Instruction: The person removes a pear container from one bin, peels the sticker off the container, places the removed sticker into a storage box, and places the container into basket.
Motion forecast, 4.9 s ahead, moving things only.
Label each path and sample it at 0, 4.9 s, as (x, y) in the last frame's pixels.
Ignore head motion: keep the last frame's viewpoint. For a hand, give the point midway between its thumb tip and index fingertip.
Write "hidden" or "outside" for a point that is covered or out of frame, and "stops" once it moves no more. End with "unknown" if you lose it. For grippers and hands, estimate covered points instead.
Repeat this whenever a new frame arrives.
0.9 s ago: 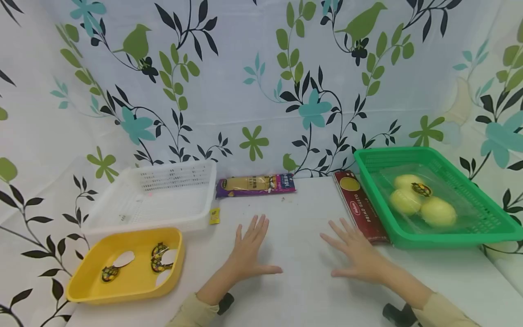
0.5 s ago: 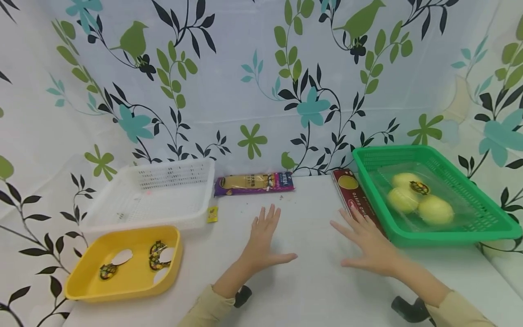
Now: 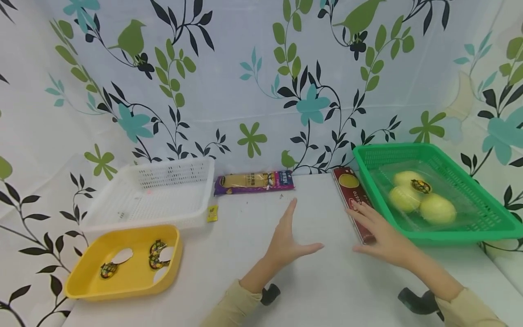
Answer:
left hand: (304, 219) (391, 218)
right hand: (343, 226) (439, 213)

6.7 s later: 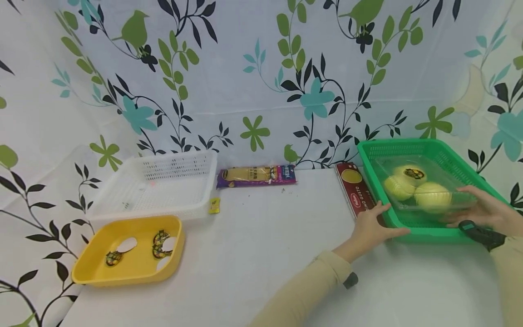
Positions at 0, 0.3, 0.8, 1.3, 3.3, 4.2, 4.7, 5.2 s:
clear plastic container of pears: (418, 186) (419, 185) (421, 181) (424, 177) (381, 196) (346, 210) (334, 216) (312, 216)
round black and yellow fruit sticker: (414, 174) (414, 172) (418, 167) (421, 162) (380, 180) (347, 195) (335, 203) (313, 208)
left hand: (393, 215) (394, 215) (395, 217) (393, 217) (305, 192) (288, 198) (276, 205) (262, 220)
right hand: (447, 187) (457, 190) unknown

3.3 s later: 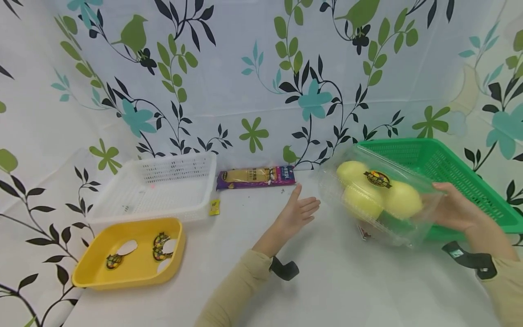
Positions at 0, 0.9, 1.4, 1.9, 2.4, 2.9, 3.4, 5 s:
clear plastic container of pears: (379, 195) (345, 209) (333, 215) (311, 216) (295, 228) (291, 240) (287, 245) (287, 246)
round black and yellow fruit sticker: (378, 179) (345, 195) (334, 203) (312, 208) (294, 219) (290, 232) (287, 236) (287, 237)
left hand: (305, 192) (287, 199) (275, 205) (262, 221) (251, 239) (247, 253) (244, 258) (241, 264)
right hand: (414, 190) (382, 196) (371, 198) unknown

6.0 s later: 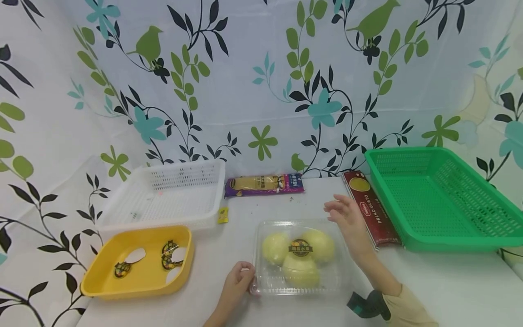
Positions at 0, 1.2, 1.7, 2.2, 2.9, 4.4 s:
right hand: (327, 204) (289, 253) (289, 252) (291, 249) (291, 249) (298, 244)

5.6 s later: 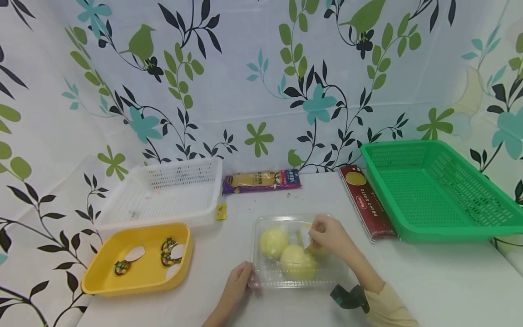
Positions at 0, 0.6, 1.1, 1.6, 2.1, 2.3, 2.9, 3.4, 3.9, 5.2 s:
round black and yellow fruit sticker: (305, 238) (305, 238) (308, 237) (311, 237) (312, 235) (310, 234) (305, 231) (292, 230) (260, 225) (176, 232)
left hand: (249, 267) (250, 267) (250, 267) (249, 268) (250, 267) (250, 267) (248, 269) (244, 263) (196, 255) (108, 282)
right hand: (307, 232) (303, 230) (308, 230) (312, 230) (314, 227) (313, 226) (309, 225) (295, 227) (265, 222) (185, 232)

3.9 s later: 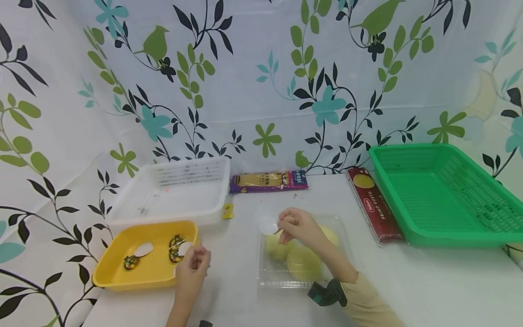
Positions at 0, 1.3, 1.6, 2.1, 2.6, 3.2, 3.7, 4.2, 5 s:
round black and yellow fruit sticker: (268, 224) (186, 229) (184, 235) (174, 234) (179, 237) (176, 248) (174, 267) stops
left hand: (204, 252) (118, 276) (117, 275) (120, 274) (121, 275) (121, 275) (122, 274) (124, 275) (158, 253)
right hand: (273, 222) (195, 230) (191, 236) (179, 236) (181, 238) (179, 245) (173, 248) (182, 244) (278, 233)

